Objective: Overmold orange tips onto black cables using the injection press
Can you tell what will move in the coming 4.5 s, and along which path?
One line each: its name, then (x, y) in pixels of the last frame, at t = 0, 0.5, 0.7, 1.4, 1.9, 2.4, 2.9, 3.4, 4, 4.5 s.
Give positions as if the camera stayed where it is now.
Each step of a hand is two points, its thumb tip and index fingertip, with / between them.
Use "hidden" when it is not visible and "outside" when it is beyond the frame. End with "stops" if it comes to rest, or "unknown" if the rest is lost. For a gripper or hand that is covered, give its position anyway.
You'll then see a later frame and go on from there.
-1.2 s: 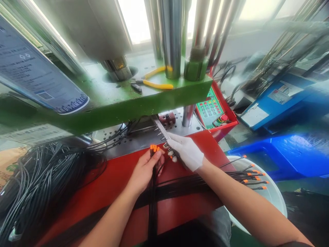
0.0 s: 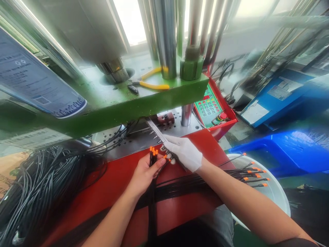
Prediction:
metal pin bar: (162, 138) (157, 140) (161, 139) (157, 137) (155, 141) (156, 141) (156, 142) (157, 143) (157, 141) (156, 145)
small bunch of orange-tipped black cables: (153, 189) (152, 196) (152, 193) (151, 192) (150, 194) (148, 193) (151, 192) (149, 193) (153, 189) (155, 192)
left hand: (165, 160)/(162, 162) (167, 158)/(164, 159) (160, 154)/(162, 157) (162, 158)/(160, 161) (163, 156)/(161, 162) (157, 155)/(156, 159) (159, 156)/(156, 159) (150, 150)/(153, 151) (155, 154)/(157, 156) (156, 155)/(157, 160)
right hand: (165, 144)/(159, 137) (164, 147)/(160, 139) (165, 144)/(160, 138) (165, 145)/(159, 138) (165, 149)/(159, 141) (163, 157)/(158, 151) (164, 158)/(155, 149) (160, 159)/(156, 148) (159, 159)/(154, 144) (160, 160)/(158, 143)

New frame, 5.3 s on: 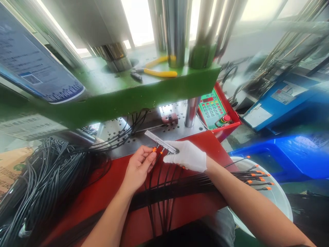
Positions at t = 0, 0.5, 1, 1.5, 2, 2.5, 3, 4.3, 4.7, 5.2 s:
metal pin bar: (163, 143) (167, 151) (164, 168) (157, 179) (160, 180) stops
metal pin bar: hidden (143, 110) (143, 110) (143, 110) (144, 112) (146, 114) (147, 116) (169, 164) (179, 175) (172, 175)
small bunch of orange-tipped black cables: (160, 189) (165, 189) (159, 201) (149, 203) stops
bunch of black cables with black molded ends: (122, 136) (122, 136) (122, 136) (140, 131) (135, 128) (137, 135) (152, 165) (173, 216) (178, 217) (172, 216)
left hand: (155, 154)/(153, 157) (163, 156)/(161, 161) (134, 137)/(128, 133) (149, 120)/(154, 122) (144, 117)/(148, 118) (146, 125)/(150, 124) (139, 152)/(159, 149) (148, 166)/(166, 159) (157, 165)/(177, 172) (157, 164)/(173, 171)
right hand: (165, 161)/(161, 150) (170, 163)/(166, 149) (173, 169)/(173, 171) (168, 166)/(168, 165) (170, 151)/(169, 148) unknown

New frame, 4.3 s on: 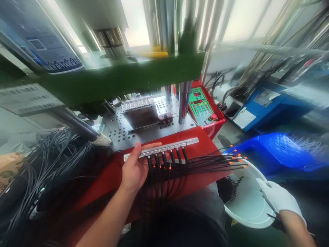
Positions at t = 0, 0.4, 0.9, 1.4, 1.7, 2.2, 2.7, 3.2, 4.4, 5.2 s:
metal pin bar: (161, 148) (170, 155) (164, 157) (169, 149) (183, 136) (180, 136) (178, 145) (164, 134) (158, 144) (201, 132)
bunch of black cables with black molded ends: (162, 180) (167, 183) (162, 185) (151, 162) (164, 165) (164, 163) (161, 164) (162, 162) (161, 175) (159, 187)
left hand: (140, 143)/(158, 141) (149, 142)/(169, 150) (149, 144)/(165, 152) (153, 136)/(167, 146) (168, 165)/(175, 173) (171, 161)/(177, 169) (168, 161)/(174, 166) (170, 160)/(168, 169) (166, 161)/(168, 176) (166, 192)/(162, 211)
right hand: (258, 178)/(261, 184) (219, 152)/(211, 154) (194, 152)/(184, 162) (181, 155)/(181, 173) (189, 137)/(181, 150) (187, 139)/(184, 157) (181, 139)/(177, 154) (170, 157)/(170, 144) (171, 165)/(172, 150) (197, 143)/(201, 155)

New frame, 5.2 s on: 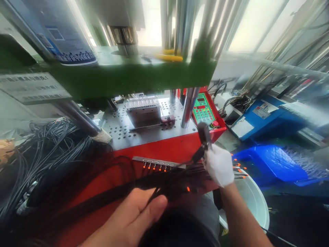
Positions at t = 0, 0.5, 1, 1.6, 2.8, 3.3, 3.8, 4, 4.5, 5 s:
metal pin bar: (159, 163) (159, 163) (159, 163) (159, 163) hidden (141, 107) (140, 105) stops
metal pin bar: (205, 139) (190, 141) (180, 143) (162, 144) (161, 138) stops
small bunch of orange-tipped black cables: (153, 181) (153, 181) (153, 181) (153, 181) hidden (151, 139) (147, 137) (150, 142) stops

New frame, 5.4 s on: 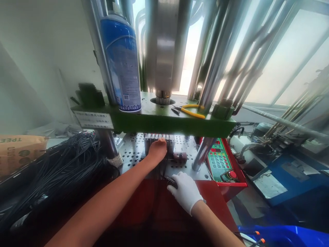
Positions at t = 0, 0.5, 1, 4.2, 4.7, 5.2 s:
left hand: (160, 146)/(162, 145) (157, 145)/(157, 144) (153, 144)/(153, 144) unknown

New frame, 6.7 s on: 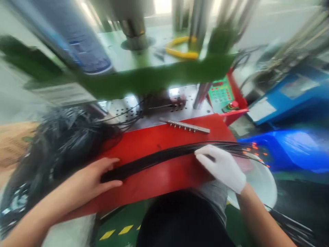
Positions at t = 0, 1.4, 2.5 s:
large bundle of orange-tipped black cables: (157, 158) (152, 158) (151, 153)
left hand: (115, 181)/(114, 162) (151, 163)/(150, 163) (151, 156)/(148, 156)
right hand: (198, 159)/(195, 160) (159, 153)/(155, 157) (165, 150)/(156, 151)

